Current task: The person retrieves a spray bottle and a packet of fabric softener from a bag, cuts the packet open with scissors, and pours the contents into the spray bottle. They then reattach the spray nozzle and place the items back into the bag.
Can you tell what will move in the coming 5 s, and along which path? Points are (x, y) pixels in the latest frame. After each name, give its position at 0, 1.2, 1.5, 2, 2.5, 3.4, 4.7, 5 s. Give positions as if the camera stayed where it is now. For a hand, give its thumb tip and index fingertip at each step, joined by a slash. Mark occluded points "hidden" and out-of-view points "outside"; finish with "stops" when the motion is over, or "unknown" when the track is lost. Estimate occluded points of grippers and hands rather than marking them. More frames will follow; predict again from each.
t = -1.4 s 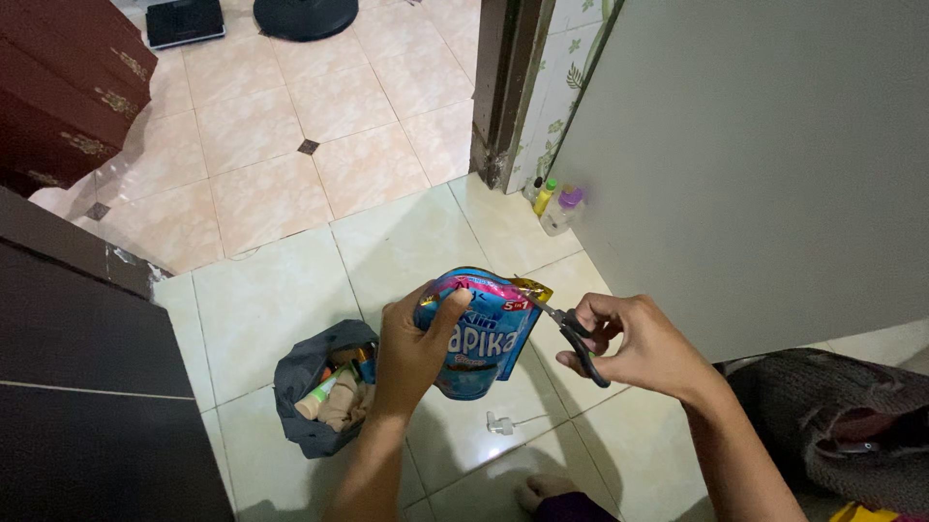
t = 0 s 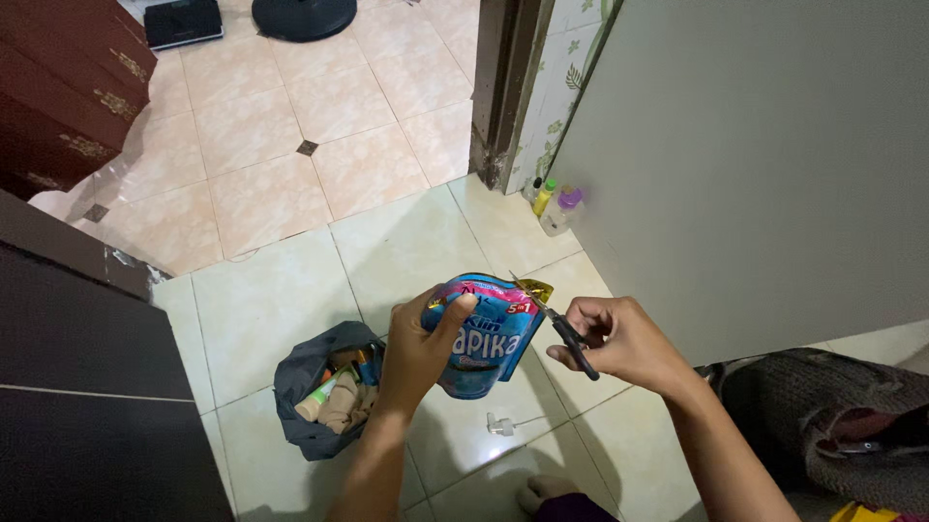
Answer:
blue Rapika fabric softener pouch: (482, 336) (491, 341) (501, 343) (542, 342) (450, 320) (419, 329) (402, 323) (413, 334)
green-handled scissors: (557, 325) (560, 326) (565, 327) (604, 310) (541, 347) stops
left hand: (472, 296)/(474, 305) (485, 303)/(485, 313) (496, 306)/(494, 313) (545, 312)/(535, 314) (439, 301)/(440, 309) (409, 313)/(407, 326) (384, 340)/(402, 334) (389, 348)/(408, 345)
right hand: (550, 355)/(588, 350) (554, 356)/(590, 348) (559, 362)/(587, 347) (593, 333)/(612, 331) (560, 356)/(564, 356) (493, 318)/(487, 313) (463, 345)/(467, 305) (458, 362)/(458, 330)

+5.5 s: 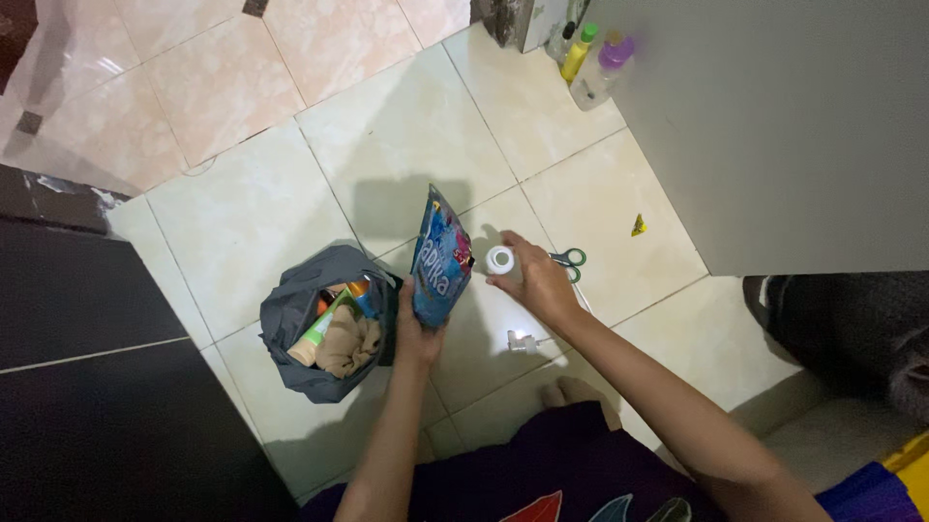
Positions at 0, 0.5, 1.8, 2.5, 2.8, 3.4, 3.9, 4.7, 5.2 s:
left hand: (407, 281)/(425, 275) (409, 283)/(422, 273) (395, 287)/(401, 277) (387, 282)/(393, 272) (381, 282)/(389, 275) (382, 281)/(380, 273) (379, 279)/(374, 274) (378, 277)/(367, 268) (380, 275)/(369, 266)
right hand: (489, 283)/(504, 234) (481, 294)/(484, 238) (489, 280)/(492, 240) stops

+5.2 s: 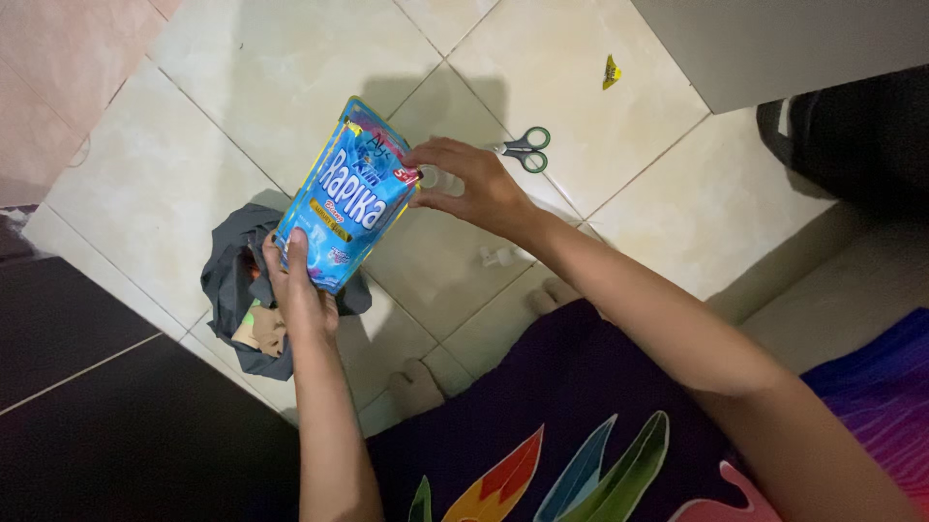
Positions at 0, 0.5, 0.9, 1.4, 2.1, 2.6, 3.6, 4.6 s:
left hand: (292, 231)/(286, 220) (289, 235)/(282, 224) (287, 234)/(277, 223) (283, 233)/(273, 224) (282, 234)/(269, 225) stops

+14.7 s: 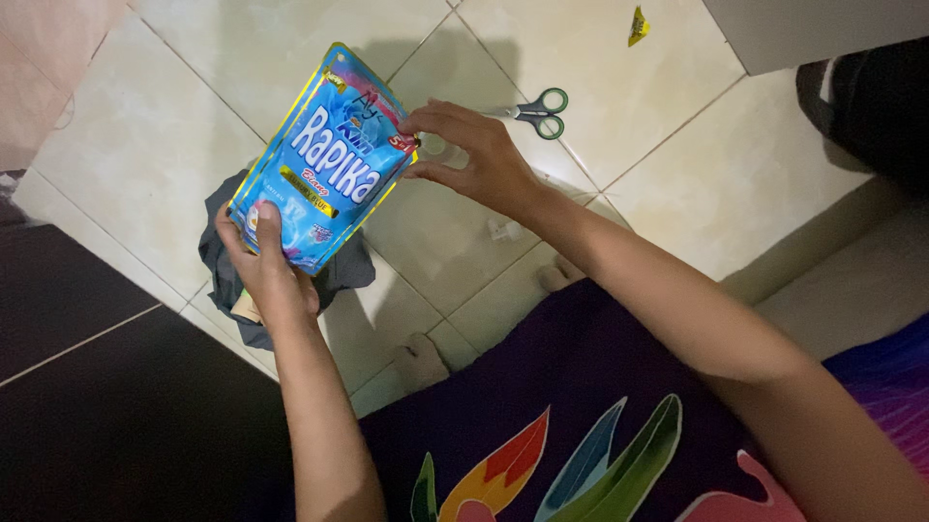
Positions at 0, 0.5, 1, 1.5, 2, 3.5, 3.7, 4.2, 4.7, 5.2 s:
left hand: (262, 206)/(241, 194) (263, 207)/(240, 193) (262, 205)/(237, 193) (259, 205)/(234, 194) (261, 204)/(235, 192) (261, 203)/(235, 192) (261, 203)/(237, 190) (263, 205)/(233, 192) (263, 206)/(237, 194) (288, 209)/(288, 192)

